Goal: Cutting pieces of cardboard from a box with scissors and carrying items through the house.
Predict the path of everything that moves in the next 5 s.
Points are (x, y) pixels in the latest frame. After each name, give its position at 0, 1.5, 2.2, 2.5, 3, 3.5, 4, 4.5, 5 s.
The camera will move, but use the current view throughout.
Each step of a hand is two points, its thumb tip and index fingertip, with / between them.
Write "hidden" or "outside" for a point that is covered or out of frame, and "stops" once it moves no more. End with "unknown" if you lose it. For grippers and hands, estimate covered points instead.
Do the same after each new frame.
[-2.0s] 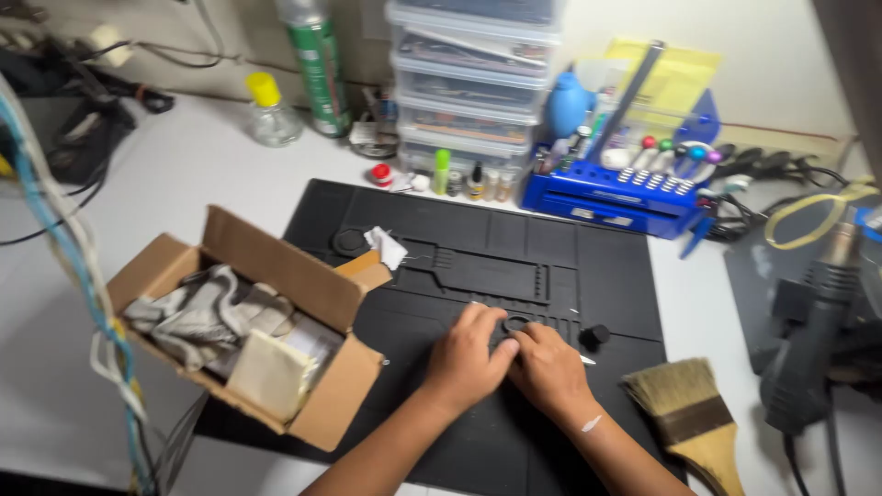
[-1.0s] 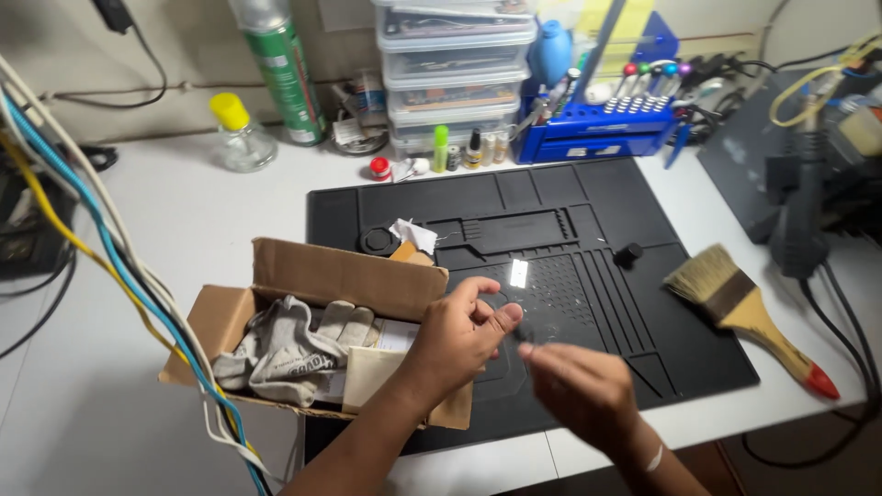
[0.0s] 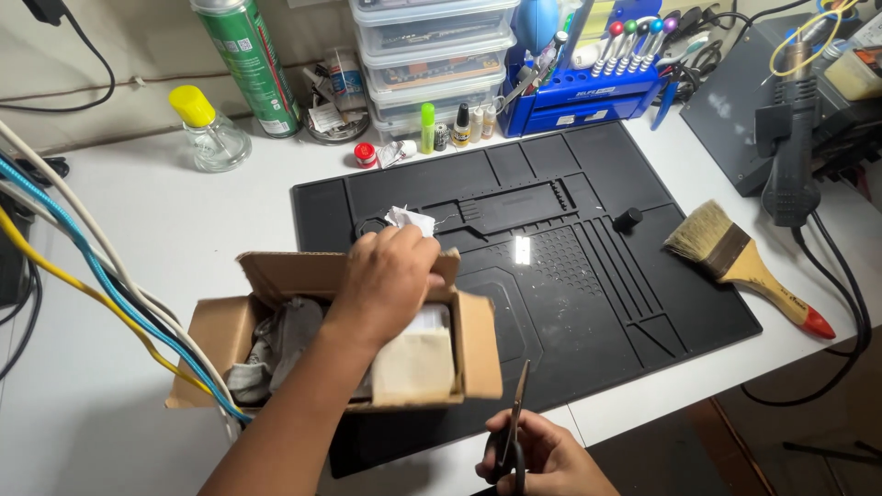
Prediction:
open cardboard box: (338, 344) (348, 332) stops
black-handled scissors: (513, 430) (506, 357) (501, 343) (499, 341) (495, 328) (485, 311) (483, 322) (473, 315) (474, 311)
left hand: (442, 280)/(428, 265) (408, 223)/(394, 225) (410, 226)/(398, 229) (410, 228)/(398, 231) stops
right hand: (501, 481)/(488, 423) (489, 376)/(494, 352) (479, 358)/(507, 281) (477, 355)/(533, 272) (474, 347)/(518, 254) (463, 325)/(529, 241) (466, 340)/(537, 235) (454, 334)/(466, 253) (445, 320)/(466, 268)

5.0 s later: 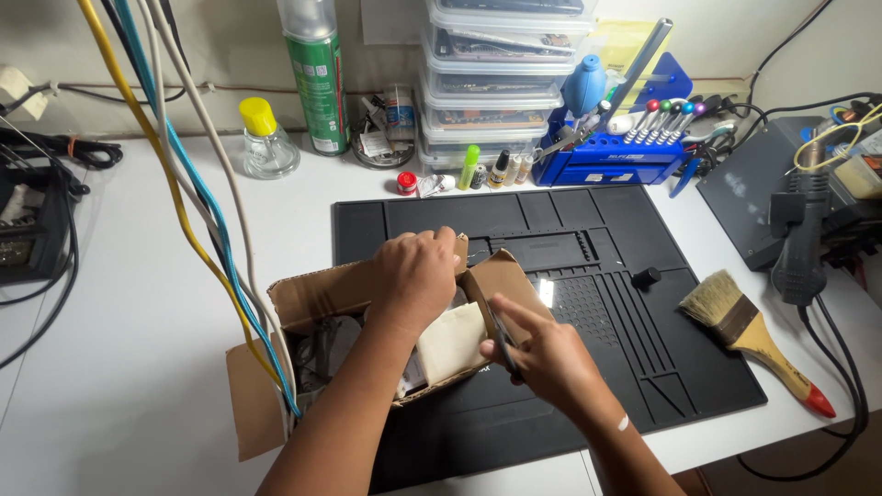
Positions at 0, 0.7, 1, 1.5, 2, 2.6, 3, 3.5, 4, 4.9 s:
open cardboard box: (379, 344) (380, 341) (380, 340) (381, 341) (382, 341) (410, 358) (434, 338) stops
black-handled scissors: (502, 339) (500, 334) (504, 341) (498, 326) (501, 323) (561, 353) (587, 347) (589, 332) (567, 324) (551, 314)
left hand: (458, 255)/(444, 254) (459, 254)/(448, 253) (457, 255)/(447, 252) (457, 256)/(445, 253) (456, 253)/(442, 253) (513, 288)/(510, 278) (539, 286)/(533, 279) (535, 283)/(530, 274) (528, 277)/(525, 263) (526, 274)/(520, 262)
right hand: (475, 344)/(496, 297) (481, 339)/(505, 310) (489, 346)/(511, 316) (483, 327)/(496, 298) (491, 326)/(503, 306) (551, 402)/(552, 328) (591, 396)/(586, 326) (597, 380)/(583, 313) (572, 363)/(553, 307) (558, 350)/(537, 301)

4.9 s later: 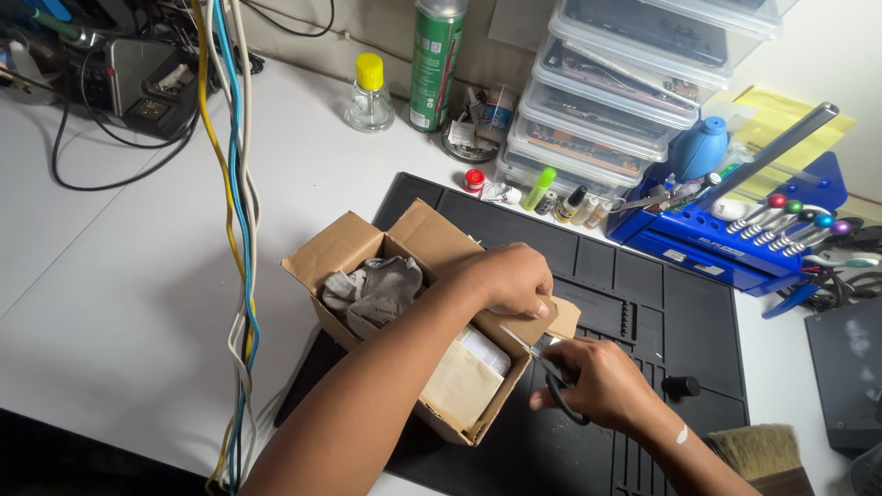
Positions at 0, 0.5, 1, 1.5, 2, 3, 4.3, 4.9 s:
black-handled scissors: (549, 369) (541, 361) (541, 357) (524, 347) (527, 340) (518, 336) (490, 322) (477, 315)
left hand: (539, 315)/(540, 301) (540, 314)/(543, 298) (507, 284)/(503, 270) (471, 263)/(462, 250) (471, 261)/(462, 251) (473, 266)/(466, 251) (473, 263)/(466, 247) (469, 259)/(464, 245)
right hand: (536, 408)/(542, 349) (518, 400)/(539, 353) (523, 394)/(560, 339) (498, 379)/(543, 339) (509, 368)/(544, 328) (502, 352)/(531, 327) (463, 353)/(502, 301) (455, 348)/(489, 285)

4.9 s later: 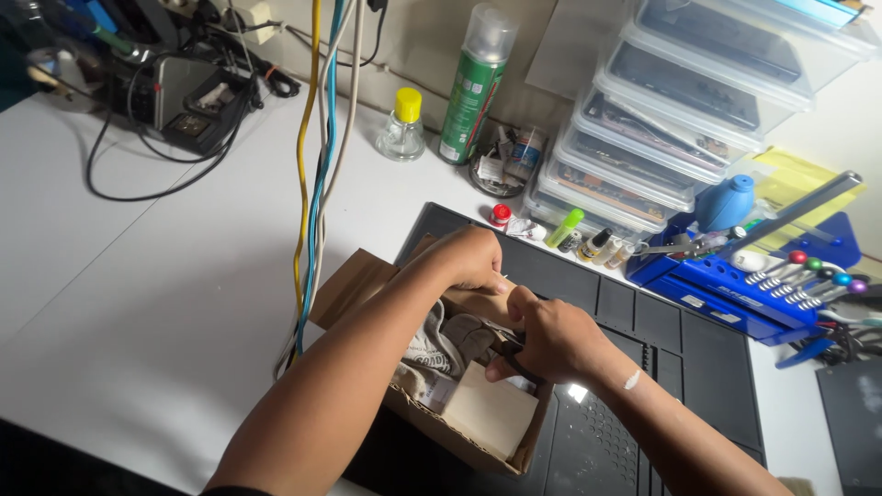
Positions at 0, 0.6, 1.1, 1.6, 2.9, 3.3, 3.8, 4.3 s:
open cardboard box: (452, 365) (474, 359) (499, 370) stops
black-handled scissors: (510, 350) (550, 369) (562, 377) (565, 364) (568, 362) (561, 348) (561, 351) (546, 334)
left hand: (497, 292)/(492, 277) (478, 259)/(456, 257) (485, 283)/(505, 262) (487, 278)/(511, 258) (488, 279)/(513, 260) (488, 276)/(528, 257) stops
right hand: (489, 381)/(522, 320) (526, 386)/(570, 356) (528, 387)/(581, 365) (531, 364)/(575, 341) (538, 365)/(572, 339) (529, 343)/(558, 322) (532, 353)/(566, 320) (519, 349)/(552, 318)

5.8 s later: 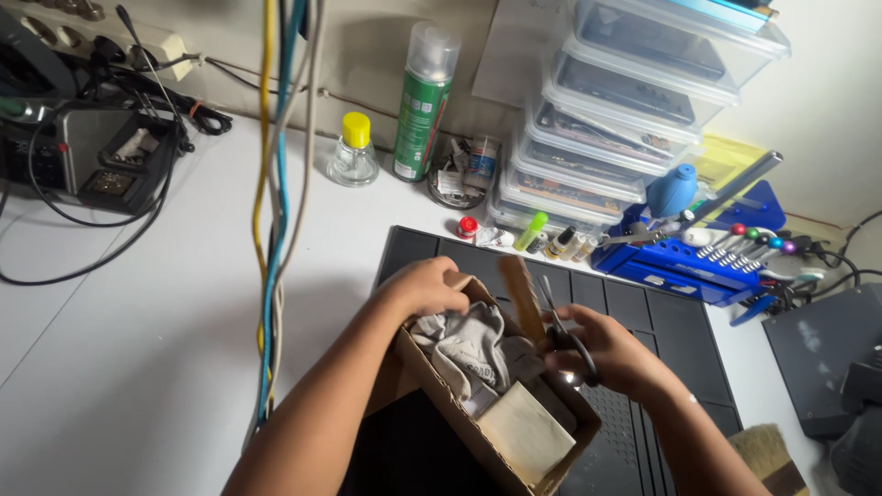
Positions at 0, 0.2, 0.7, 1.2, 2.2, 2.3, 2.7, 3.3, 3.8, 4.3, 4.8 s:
open cardboard box: (496, 383) (485, 387) (514, 357) (536, 366) (532, 358) (533, 358) (549, 373) (532, 356) (540, 360) stops
black-handled scissors: (565, 338) (590, 369) (585, 467) outside (510, 490) (508, 491) outside outside (499, 486) outside (495, 482)
left hand: (460, 303)/(451, 262) (442, 309)/(440, 284) (445, 360)/(411, 347) (457, 431)/(452, 419) (447, 425)/(450, 407) (448, 426)/(451, 406) (487, 420)/(427, 366) (515, 391)/(515, 390) (445, 399)/(388, 368) (448, 434)/(445, 424) (445, 436)/(440, 422)
right hand: (549, 361)/(544, 321) (572, 382)/(563, 337) outside/(555, 457) outside (560, 480)/outside (556, 487)/outside outside outside (540, 469)/outside outside (518, 480)/outside

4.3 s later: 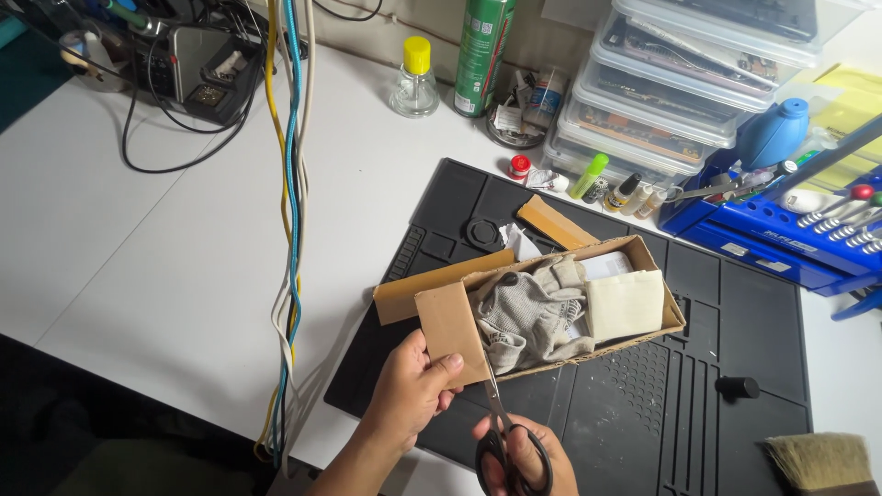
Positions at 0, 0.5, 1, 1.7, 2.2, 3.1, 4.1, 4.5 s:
open cardboard box: (565, 307) (564, 307) (561, 307) (567, 315) (561, 318) (563, 320) (546, 319) (534, 328)
black-handled scissors: (502, 427) (497, 408) (491, 405) (490, 414) (476, 419) (477, 415) (578, 425) (581, 405)
left hand: (458, 354)/(460, 347) (456, 356)/(455, 344) (455, 331)/(455, 325) (457, 326)/(459, 324) (454, 331)/(459, 331) (453, 339)/(466, 330) (501, 289)/(483, 263) (501, 296)/(487, 294)
right hand: (523, 433)/(481, 434) (518, 409)/(474, 424) (522, 408)/(461, 413) (529, 408)/(462, 425) (493, 407)/(451, 404) (485, 407)/(464, 434) (568, 434)/(551, 409) (549, 400)/(561, 380)

